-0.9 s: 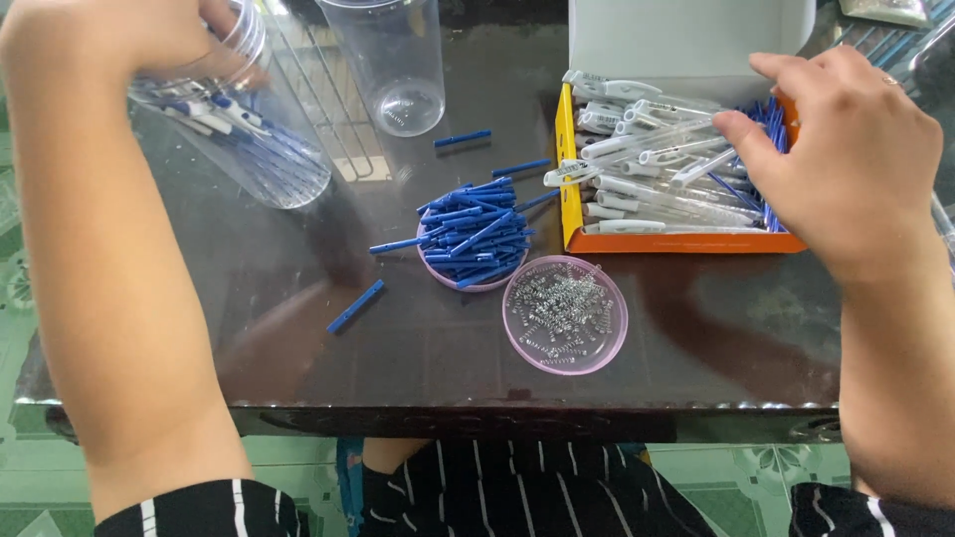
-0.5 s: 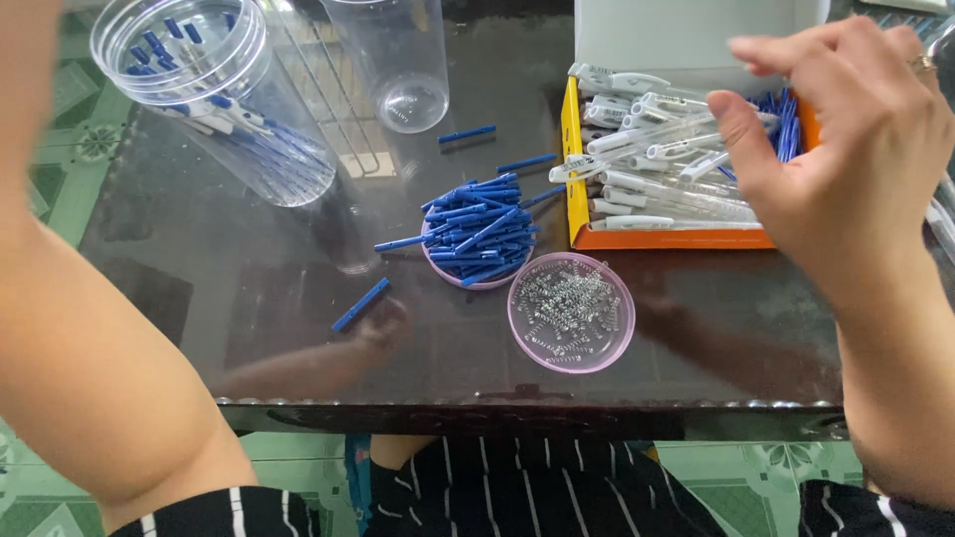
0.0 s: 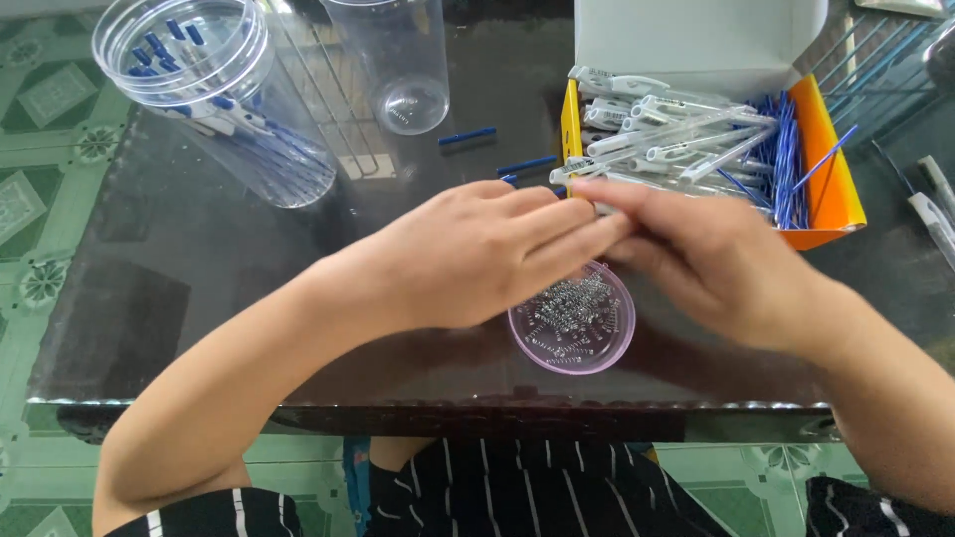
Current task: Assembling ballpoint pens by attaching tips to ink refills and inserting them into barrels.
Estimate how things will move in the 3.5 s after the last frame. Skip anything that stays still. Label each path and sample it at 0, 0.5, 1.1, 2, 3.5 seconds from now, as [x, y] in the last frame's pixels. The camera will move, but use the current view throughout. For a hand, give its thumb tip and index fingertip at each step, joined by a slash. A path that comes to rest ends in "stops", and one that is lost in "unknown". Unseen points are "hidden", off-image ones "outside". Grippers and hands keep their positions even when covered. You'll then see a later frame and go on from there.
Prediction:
white and clear pen barrel: [606, 210] [609, 254] [600, 253] [602, 245] [600, 293]
left hand: [564, 257]/[613, 220] [573, 231]/[536, 274] [582, 268]/[522, 266] [466, 227]/[426, 221] [433, 240]/[405, 268]
right hand: [617, 251]/[582, 182] [625, 271]/[616, 249] [615, 271]/[594, 248] [623, 248]/[593, 239] [633, 280]/[601, 291]

